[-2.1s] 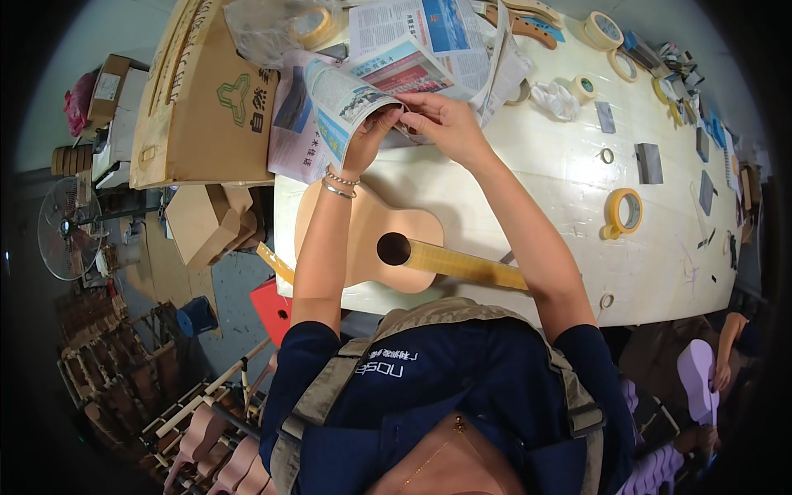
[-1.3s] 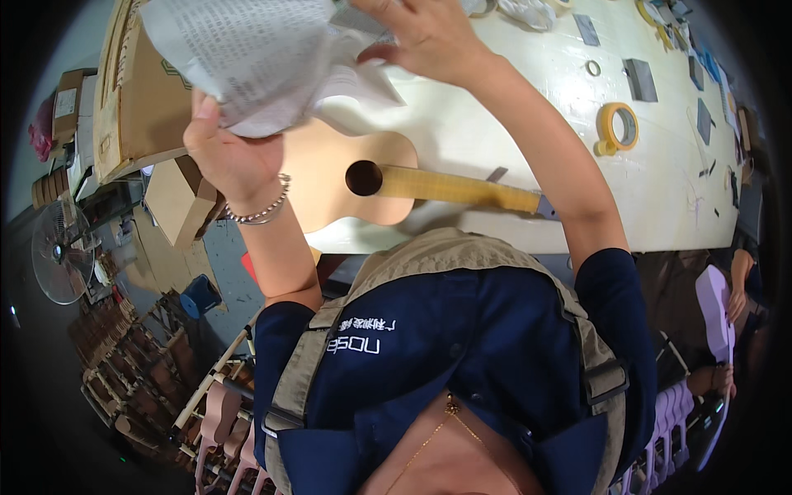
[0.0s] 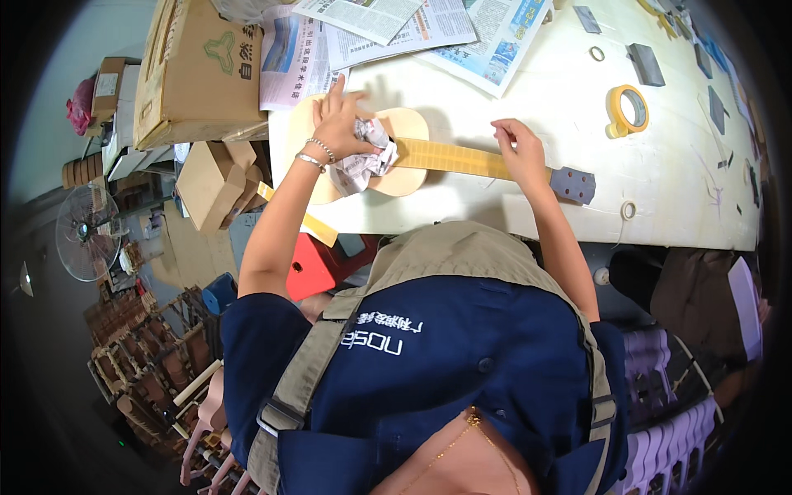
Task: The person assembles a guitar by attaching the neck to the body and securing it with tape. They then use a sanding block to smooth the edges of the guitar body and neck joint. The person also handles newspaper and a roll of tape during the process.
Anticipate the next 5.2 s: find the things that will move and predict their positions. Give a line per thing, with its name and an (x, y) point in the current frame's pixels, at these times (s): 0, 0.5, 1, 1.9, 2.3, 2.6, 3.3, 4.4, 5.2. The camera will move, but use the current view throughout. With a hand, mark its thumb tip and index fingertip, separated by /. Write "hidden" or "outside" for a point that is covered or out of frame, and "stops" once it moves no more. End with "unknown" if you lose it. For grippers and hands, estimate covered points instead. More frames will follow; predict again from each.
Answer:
wooden ukulele with taped fretboard: (401, 152) (401, 152) (401, 152) (401, 152) (400, 152) (398, 106) (513, 137) (514, 144) (489, 165)
newspaper sheet: (366, 155) (368, 157) (381, 153) (383, 141) (608, 186) stops
small roll of pale tape: (629, 210) (629, 210) (629, 210) (629, 210) (629, 210) (627, 209) (587, 243) (590, 245) (623, 201)
left hand: (375, 146)/(367, 95) (365, 157)/(377, 96) (377, 175)/(376, 152) (376, 162)/(380, 152) (459, 168)/(468, 143) (416, 78)/(410, 52) (457, 138)/(473, 154) (440, 133)/(454, 143) (295, 107)/(318, 136)
right hand: (495, 128)/(491, 123) (492, 136)/(489, 131) (493, 136)/(491, 131) (493, 133)/(490, 126) (583, 194)/(585, 196) (615, 208)/(625, 210) (564, 240)/(568, 217) (588, 236)/(578, 220) (621, 178)/(626, 178)

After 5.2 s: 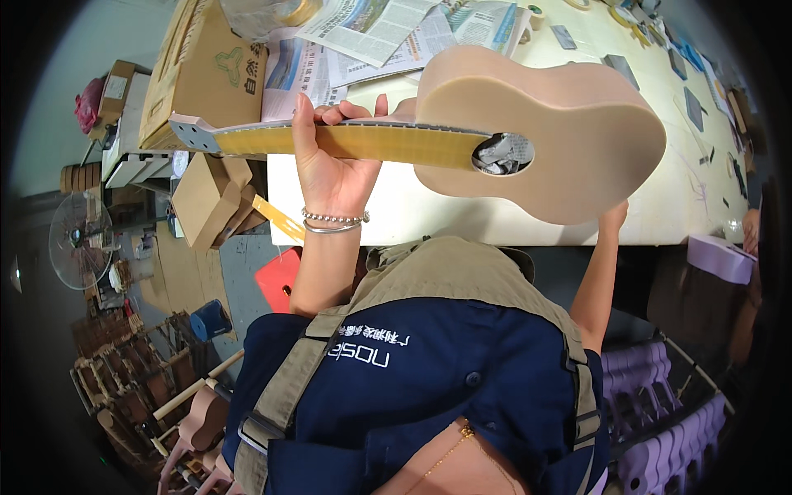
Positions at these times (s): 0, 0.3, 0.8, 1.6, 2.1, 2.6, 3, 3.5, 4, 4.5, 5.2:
wooden ukulele with taped fretboard: (464, 148) (447, 153) (359, 119) (479, 128) (641, 192) (672, 195) (671, 198) (672, 204) (678, 208) (593, 137) (481, 165)
thin metal scraper blade: hidden hidden (546, 190) (563, 232) (655, 240) (727, 249) (723, 242) (718, 244) (737, 279) (728, 282) (549, 156)
left hand: (294, 96)/(312, 122) (277, 105)/(307, 126) (168, 112)/(213, 86) outside/(427, 4) (664, 78)/(663, 105) (688, 94)/(689, 119) (688, 103)/(689, 128) (691, 112)/(692, 134) (697, 110)/(698, 136) (595, 19)/(599, 47) (479, 90)/(453, 84)
right hand: (602, 184)/(608, 184) (599, 196)/(611, 198) (540, 184)/(540, 181) (555, 226)/(554, 223) (659, 326)/(665, 326) (699, 240)/(705, 237) (698, 237)/(703, 234) (692, 239)/(697, 237) (708, 280)/(714, 278) (704, 278)/(709, 272) (541, 172)/(543, 169)

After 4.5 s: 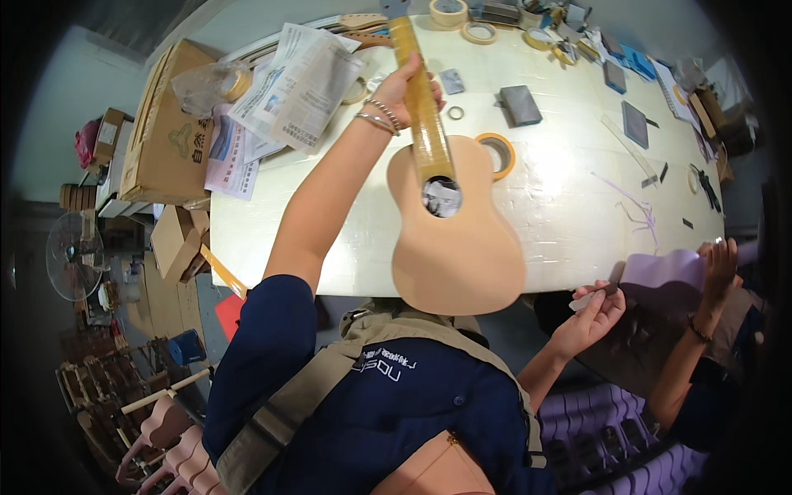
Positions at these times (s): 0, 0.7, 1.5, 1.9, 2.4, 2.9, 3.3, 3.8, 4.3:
wooden ukulele with taped fretboard: (436, 168) (350, 211) (331, 209) stops
thin metal scraper blade: (594, 296) (382, 214) (344, 187) (343, 189) (344, 191) (345, 206) (342, 186) (341, 188) (342, 201)
left hand: (410, 55)/(426, 78) (339, 151)/(333, 147) (355, 222)/(317, 175) stops
right hand: (601, 293)/(611, 285) (377, 212)/(379, 209) (356, 190)/(348, 184) (354, 194)/(349, 186) (354, 195)/(349, 187) (357, 207)/(351, 199) (353, 192)/(347, 184) (353, 194)/(346, 185) (354, 204)/(348, 196)

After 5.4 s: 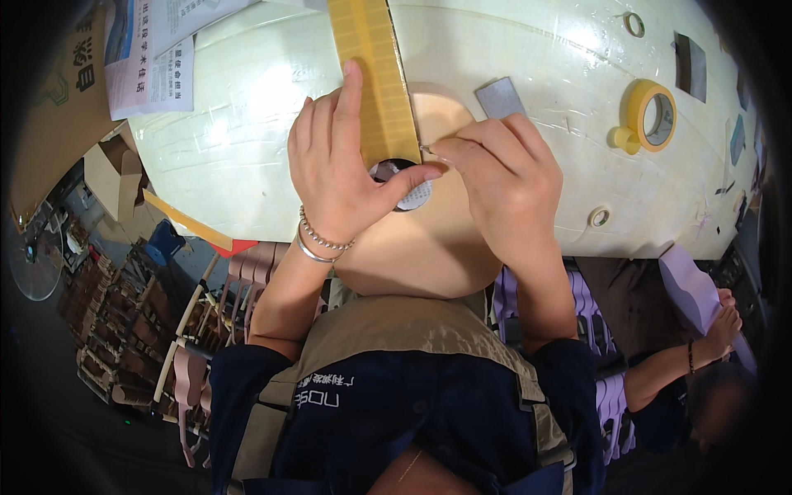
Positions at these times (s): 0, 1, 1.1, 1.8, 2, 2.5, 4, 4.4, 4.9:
thin metal scraper blade: (428, 150) (430, 167) (436, 156) (426, 101) (419, 99) (431, 165) (430, 156) (575, 39) (535, 32)
light blue folded sandpaper: (500, 100) (500, 100) (500, 100) (500, 100) (500, 100) (500, 100) (500, 100) (500, 100) (537, 132)
left hand: (437, 170)/(355, 62) (434, 177)/(352, 63) (434, 177)/(352, 63) (437, 178)/(352, 61) (435, 178)/(347, 60) (435, 176)/(354, 61) (436, 178)/(352, 60) (439, 179)/(418, 123) (368, 167)/(360, 151)
right hand: (459, 160)/(453, 140) (460, 187)/(454, 167) (465, 172)/(458, 155) (459, 126)/(450, 103) (449, 126)/(440, 103) (458, 179)/(447, 159) (457, 182)/(449, 156) (569, 29)/(578, 22) (513, 118)/(542, 96)

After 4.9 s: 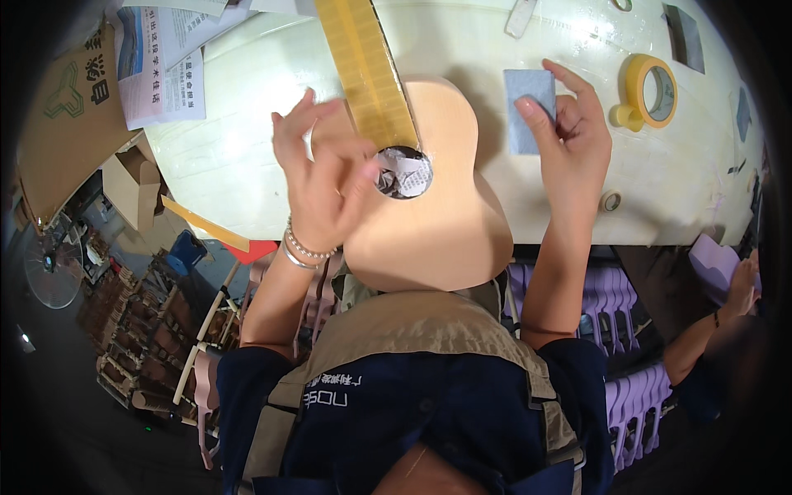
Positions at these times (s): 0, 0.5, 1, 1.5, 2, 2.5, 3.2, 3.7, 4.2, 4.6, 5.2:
light blue folded sandpaper: (530, 110) (448, 152) (437, 124) (442, 130) (447, 156) (442, 115) (447, 147) (462, 72) (449, 157) (442, 113) (444, 115)
left hand: (373, 159)/(364, 145) (385, 100)/(350, 46) (385, 97)/(351, 42) (387, 96)/(352, 41) (388, 98)/(353, 42) (388, 95)/(356, 41) (388, 98)/(358, 43) (386, 94)/(360, 41) stops
right hand: (510, 103)/(537, 81) (438, 142)/(451, 119) (426, 114)/(430, 89) (435, 117)/(441, 95) (434, 133)/(444, 120) (432, 97)/(446, 90) (434, 117)/(452, 105) (438, 53)/(461, 39) (436, 135)/(443, 128) (428, 89)/(431, 81) (430, 92)/(438, 85)

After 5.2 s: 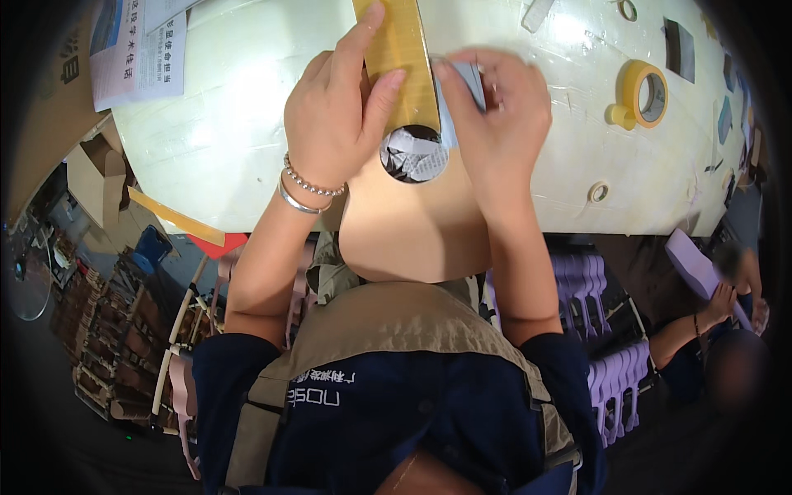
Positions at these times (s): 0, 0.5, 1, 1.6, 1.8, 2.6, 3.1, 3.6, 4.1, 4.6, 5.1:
light blue folded sandpaper: (459, 99) (466, 139) (470, 124) (462, 128) (458, 91) (463, 134) (478, 35) outside stops
dark grey sanding block: (679, 49) (679, 49) (679, 49) (679, 49) (679, 49) (679, 49) (679, 49) (674, 55) (502, 116) (479, 113) (469, 100)
left hand: (407, 71)/(377, 9) (403, 75)/(377, 13) (398, 75)/(374, 18) (403, 76)/(377, 14) (403, 73)/(377, 10) (403, 73)/(380, 13) (398, 74)/(373, 14) (381, 79)/(359, 23) (377, 18)/outside outside outside
right hand: (443, 74)/(455, 67) (449, 110)/(464, 106) (451, 95)/(466, 92) (448, 102)/(458, 99) (446, 74)/(456, 72) (450, 99)/(458, 100) (448, 6)/(479, 3) (668, 41)/(695, 45) (472, 127)/(503, 77) (441, 112)/(471, 69) (437, 98)/(461, 56)

